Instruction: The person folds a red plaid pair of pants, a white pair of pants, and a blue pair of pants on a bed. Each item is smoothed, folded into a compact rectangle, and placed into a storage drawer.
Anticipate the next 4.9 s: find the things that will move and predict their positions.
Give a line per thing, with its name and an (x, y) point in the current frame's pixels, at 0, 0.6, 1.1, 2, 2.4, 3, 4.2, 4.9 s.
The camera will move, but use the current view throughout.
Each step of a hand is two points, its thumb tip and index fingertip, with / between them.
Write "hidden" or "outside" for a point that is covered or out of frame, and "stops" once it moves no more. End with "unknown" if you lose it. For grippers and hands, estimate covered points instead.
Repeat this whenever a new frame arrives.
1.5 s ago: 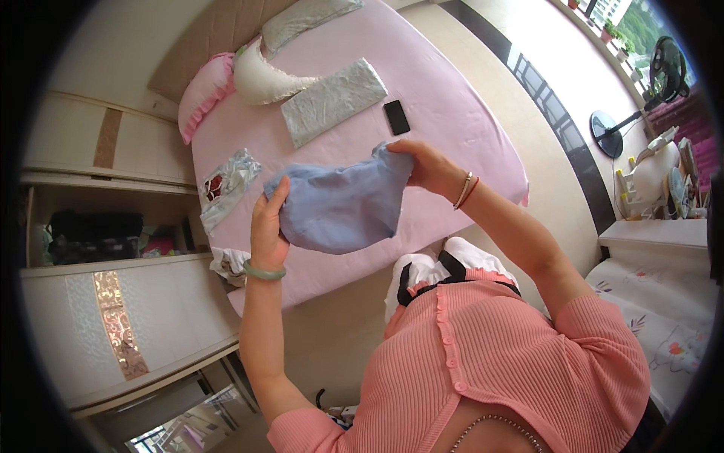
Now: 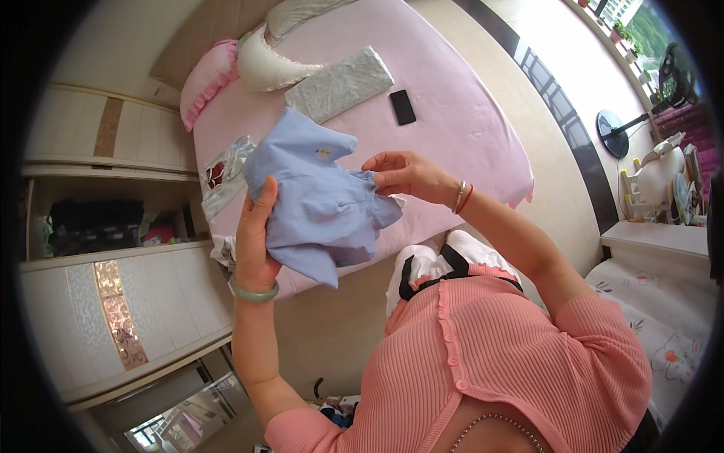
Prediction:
light blue shorts: (317, 198) (320, 185) (319, 202) (346, 157) (351, 173) (370, 166) (446, 108) (559, 180)
left hand: (267, 178)/(281, 167) (277, 173)/(290, 164) (275, 165)/(294, 157) (290, 174)/(282, 161) (312, 146)/(310, 141) (343, 176)/(338, 165) (404, 157)/(405, 147) (500, 182)/(507, 170)
right hand: (376, 170)/(368, 171) (404, 125)/(394, 129) (372, 165)/(347, 186) (412, 122)/(411, 113) (399, 135)/(385, 134) (376, 153)/(381, 147) (458, 85)/(453, 77) (595, 183)/(596, 174)

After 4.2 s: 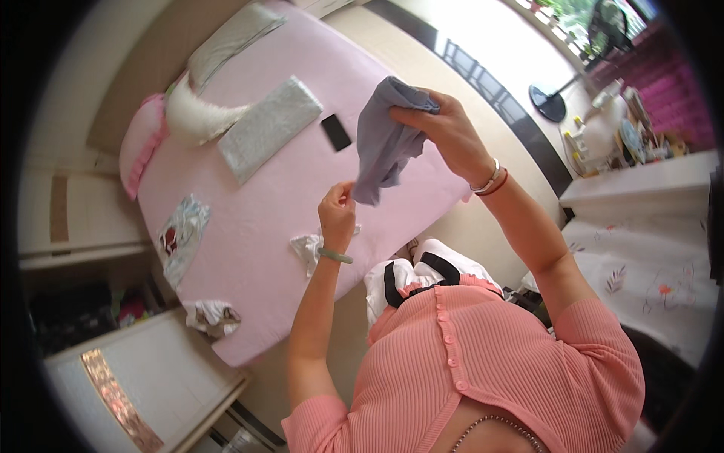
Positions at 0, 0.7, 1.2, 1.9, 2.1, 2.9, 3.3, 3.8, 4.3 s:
light blue shorts: (387, 136) (515, 180) (587, 275) (613, 291) (607, 296) (586, 331) (582, 328) (611, 299) (608, 289)
white rabbit-print curtain: (639, 277) (639, 277) (639, 277) (639, 277) (639, 277) (639, 277) (668, 301) (666, 288) (666, 272)
left hand: (353, 192)/(352, 181) (455, 194)/(460, 179) (570, 255)/(582, 226) (590, 297)/(597, 280) (597, 278)/(595, 282) (595, 328)/(587, 329) (608, 320)/(618, 314) (626, 299)/(626, 299) (642, 267)/(649, 274)
right hand: (399, 114)/(391, 105) (554, 178)/(553, 169) (606, 273)/(609, 253) (629, 297)/(631, 283) (621, 307)/(631, 294) (589, 335)/(587, 329) (586, 328)/(580, 332) (616, 293)/(615, 295) (611, 293)/(610, 293)

